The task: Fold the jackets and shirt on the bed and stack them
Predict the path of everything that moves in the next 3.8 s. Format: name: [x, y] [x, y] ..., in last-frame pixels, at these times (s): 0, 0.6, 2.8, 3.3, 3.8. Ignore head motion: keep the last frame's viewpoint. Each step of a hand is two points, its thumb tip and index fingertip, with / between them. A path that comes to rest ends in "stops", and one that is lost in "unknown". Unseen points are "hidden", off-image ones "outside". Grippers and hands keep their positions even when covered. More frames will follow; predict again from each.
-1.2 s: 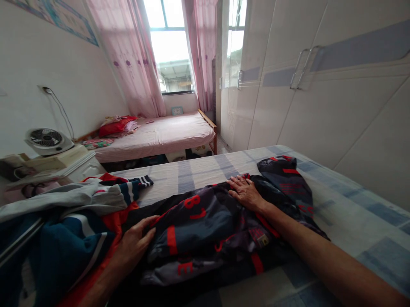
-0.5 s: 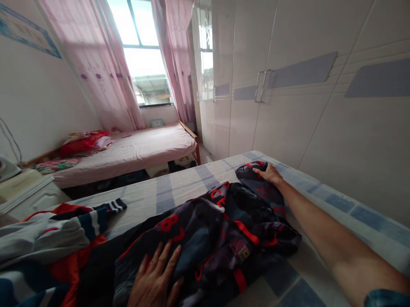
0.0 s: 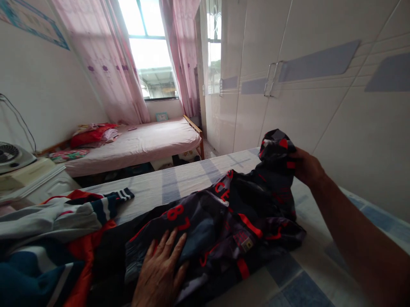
black jacket with red lettering: [215, 230] [208, 235] [137, 286] [186, 258] [194, 249]
left hand: [181, 260]/[185, 236] [181, 260]/[185, 236] outside [140, 234]/[141, 225] [164, 268]/[165, 237]
right hand: [285, 156]/[275, 149] [262, 191]/[257, 189] [172, 203]/[180, 199] [243, 245]/[240, 239] [225, 205]/[223, 204]

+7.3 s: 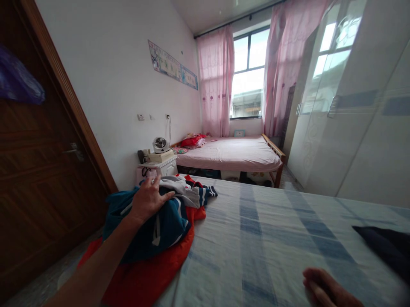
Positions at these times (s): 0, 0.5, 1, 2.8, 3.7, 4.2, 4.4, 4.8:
teal jacket with grey sleeves: [154, 220] [168, 197] [260, 287] outside outside hidden outside [275, 266]
left hand: [167, 191]/[160, 181] [161, 161]/[164, 156] unknown

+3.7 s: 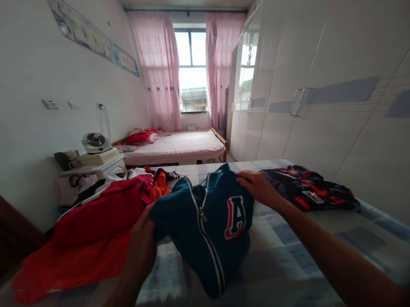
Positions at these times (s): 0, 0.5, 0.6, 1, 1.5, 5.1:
teal jacket with grey sleeves: [205, 226] [221, 218] [221, 209] [222, 199] [225, 200] [219, 212]
left hand: [155, 205]/[164, 194] [133, 149]/[130, 153] [147, 140]/[145, 144] [190, 156]/[189, 152] [189, 234]/[193, 212] unknown
right hand: [238, 179]/[233, 181] [313, 101]/[296, 92] [282, 116]/[275, 107] [253, 148]/[251, 142] [252, 231]/[249, 225] [212, 163]/[214, 164]

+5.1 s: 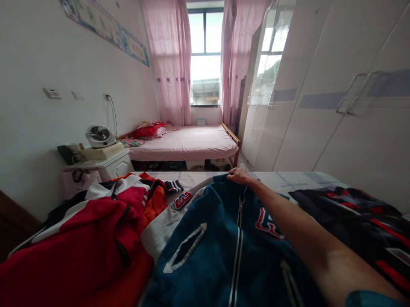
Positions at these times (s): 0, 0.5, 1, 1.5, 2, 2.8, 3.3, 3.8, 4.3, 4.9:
teal jacket with grey sleeves: [234, 247] [214, 231] [242, 156] [255, 249] [258, 251] [259, 257] [256, 252] [258, 245] [258, 247] [256, 254]
right hand: [226, 175]/[229, 178] [388, 111]/[389, 123] [409, 122]/[385, 130] [363, 263]/[358, 269] [396, 288]/[382, 269] [311, 258]/[303, 258] [313, 257]/[305, 259] [312, 259]/[303, 260] [313, 258]/[304, 260] [323, 255]/[305, 239]

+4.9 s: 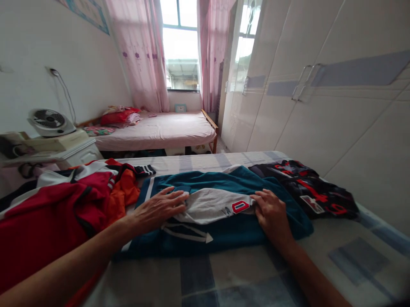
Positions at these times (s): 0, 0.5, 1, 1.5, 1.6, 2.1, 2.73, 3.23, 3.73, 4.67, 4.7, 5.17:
teal jacket with grey sleeves: [215, 213] [213, 210] [215, 210] [213, 212] [214, 213] [212, 212] [206, 206] [211, 213] [212, 211] [215, 212] [214, 212] [212, 207]
left hand: [171, 211]/[186, 210] [160, 219]/[164, 218] [137, 239]/[159, 224] [166, 177]/[165, 172] [164, 180]/[165, 175] [160, 180]/[162, 180] [155, 175]/[157, 171] [158, 181]/[160, 177] stops
right hand: [260, 205]/[251, 197] [261, 208]/[257, 206] [268, 219]/[257, 220] [240, 166]/[240, 164] [237, 166]/[236, 168] [231, 177]/[230, 175] [252, 153]/[248, 150] [242, 177]/[237, 175] unknown

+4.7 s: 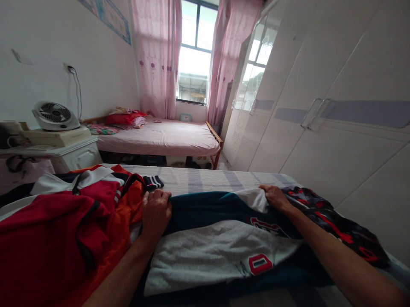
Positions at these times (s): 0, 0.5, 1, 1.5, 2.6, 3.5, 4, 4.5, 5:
teal jacket with grey sleeves: [227, 241] [227, 235] [227, 242] [226, 239] [231, 253] [226, 245] [230, 249] [235, 250] [244, 254]
left hand: [168, 200]/[171, 194] [169, 200]/[171, 195] [169, 200]/[172, 195] [169, 200]/[171, 195] [158, 227]/[170, 220] unknown
right hand: [262, 192]/[257, 194] [276, 171]/[271, 171] [257, 197]/[255, 194] [265, 178]/[262, 177] [300, 206]/[296, 204] [285, 242]/[266, 220] [276, 232]/[264, 218] [278, 234]/[273, 233] [285, 227]/[279, 226]

